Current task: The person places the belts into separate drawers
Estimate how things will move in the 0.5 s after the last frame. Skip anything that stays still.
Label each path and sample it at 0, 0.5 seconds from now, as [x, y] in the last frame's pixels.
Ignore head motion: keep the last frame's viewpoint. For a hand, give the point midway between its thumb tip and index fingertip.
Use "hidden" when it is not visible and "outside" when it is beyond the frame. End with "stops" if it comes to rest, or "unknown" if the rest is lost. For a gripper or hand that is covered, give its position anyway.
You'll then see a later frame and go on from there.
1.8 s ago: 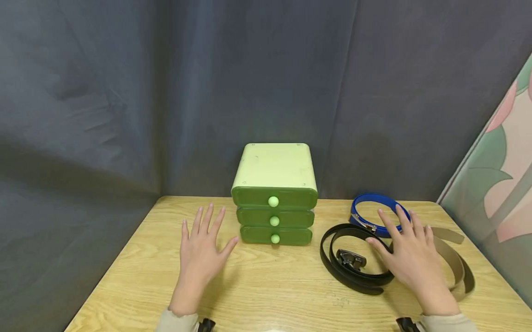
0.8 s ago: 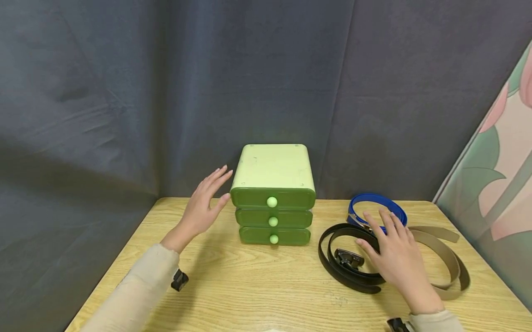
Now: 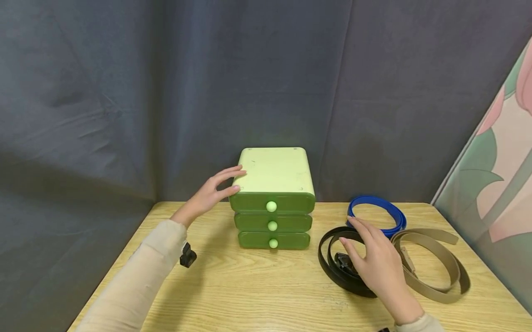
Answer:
right hand: [350, 230] [312, 225]

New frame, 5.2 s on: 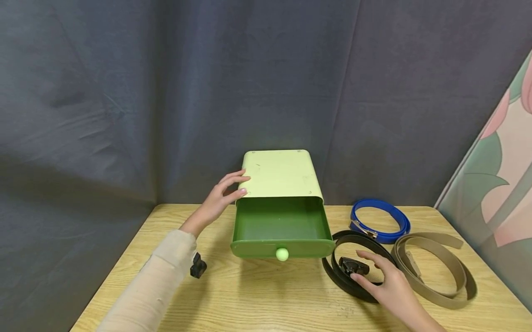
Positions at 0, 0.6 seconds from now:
right hand: [359, 263] [352, 276]

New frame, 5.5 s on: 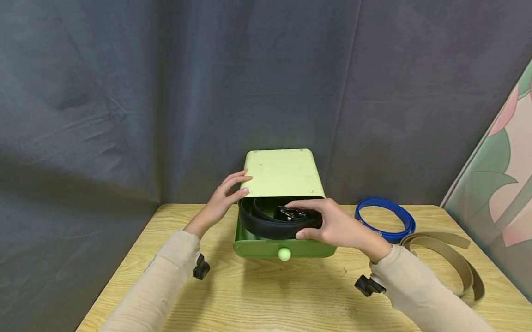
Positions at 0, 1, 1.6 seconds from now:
right hand: [296, 222] [299, 230] [310, 217]

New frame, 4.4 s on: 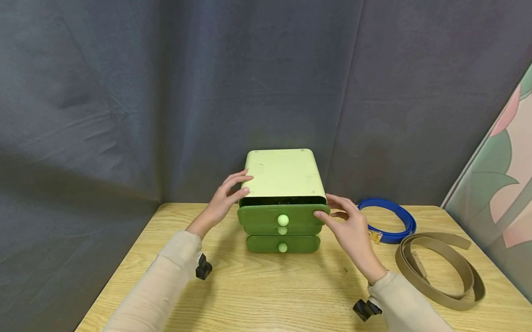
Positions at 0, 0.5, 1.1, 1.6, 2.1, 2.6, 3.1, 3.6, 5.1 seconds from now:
green drawer with round knob: [283, 231] [283, 231] [283, 231] [283, 231] [283, 231] [283, 231] [283, 225] [283, 225] [287, 246]
right hand: [327, 203] [324, 194] [327, 200] [330, 215] [316, 225] [296, 228] [288, 231] [286, 229] [292, 259]

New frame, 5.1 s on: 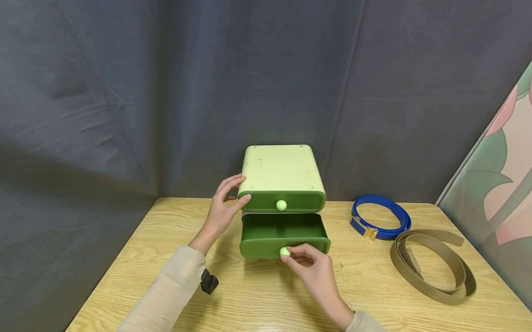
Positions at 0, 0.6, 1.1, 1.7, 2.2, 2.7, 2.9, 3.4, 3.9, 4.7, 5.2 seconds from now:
tan woven belt: [432, 266] [432, 266] [432, 266] [432, 266] [432, 266] [432, 266] [432, 266] [432, 266] [433, 263] [435, 262] [424, 255]
green drawer with round knob: [284, 242] [285, 254] stops
right hand: [289, 255] [291, 272] [290, 276] [295, 276] [334, 275] [381, 259] [397, 255] [417, 248] [411, 246] [411, 252] [426, 250]

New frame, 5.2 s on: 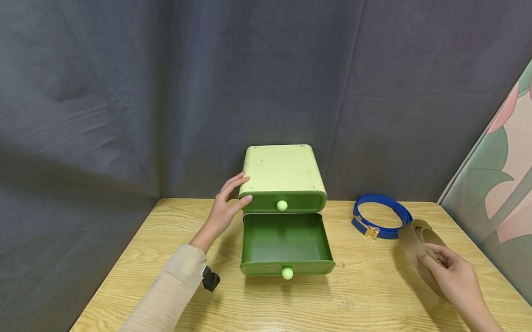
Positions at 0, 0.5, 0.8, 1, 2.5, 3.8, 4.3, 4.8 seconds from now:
tan woven belt: [425, 254] [409, 260] [387, 256] [379, 257] [302, 244] [285, 238] stops
right hand: [427, 249] [419, 255] [403, 258] [396, 258] [318, 253] [293, 246] [292, 250] [291, 257]

